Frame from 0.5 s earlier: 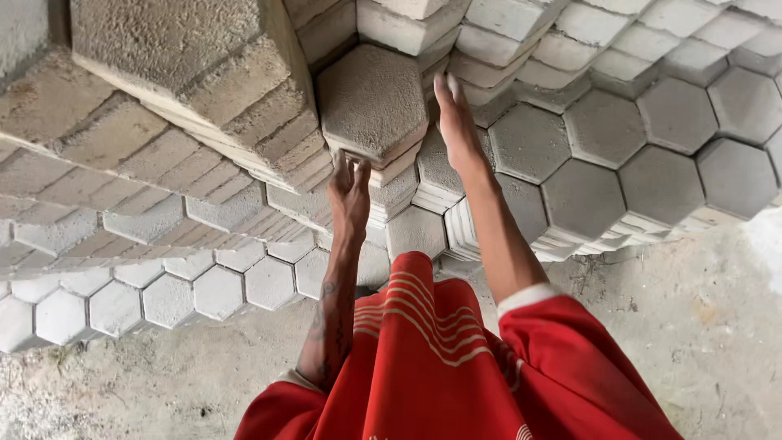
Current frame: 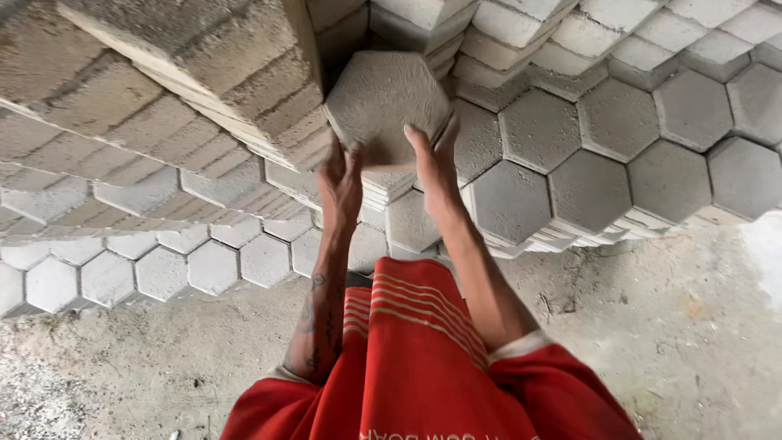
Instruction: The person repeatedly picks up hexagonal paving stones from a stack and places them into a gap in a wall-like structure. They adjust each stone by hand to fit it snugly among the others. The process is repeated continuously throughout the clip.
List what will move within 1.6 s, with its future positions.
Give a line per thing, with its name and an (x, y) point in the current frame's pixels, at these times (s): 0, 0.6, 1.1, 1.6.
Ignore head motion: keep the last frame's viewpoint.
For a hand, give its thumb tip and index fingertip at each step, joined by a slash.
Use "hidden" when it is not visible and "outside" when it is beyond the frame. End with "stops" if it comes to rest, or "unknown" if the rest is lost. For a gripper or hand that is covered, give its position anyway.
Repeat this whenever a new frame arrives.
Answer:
gray hexagonal paving stone: (387, 106) (391, 118) (398, 148) (426, 240)
left hand: (355, 143)/(331, 117) (353, 140)/(331, 129) (352, 170)/(341, 145) (406, 238)/(396, 217)
right hand: (408, 126)/(460, 111) (421, 105)/(440, 77) (433, 160)/(464, 133) (447, 257)/(464, 252)

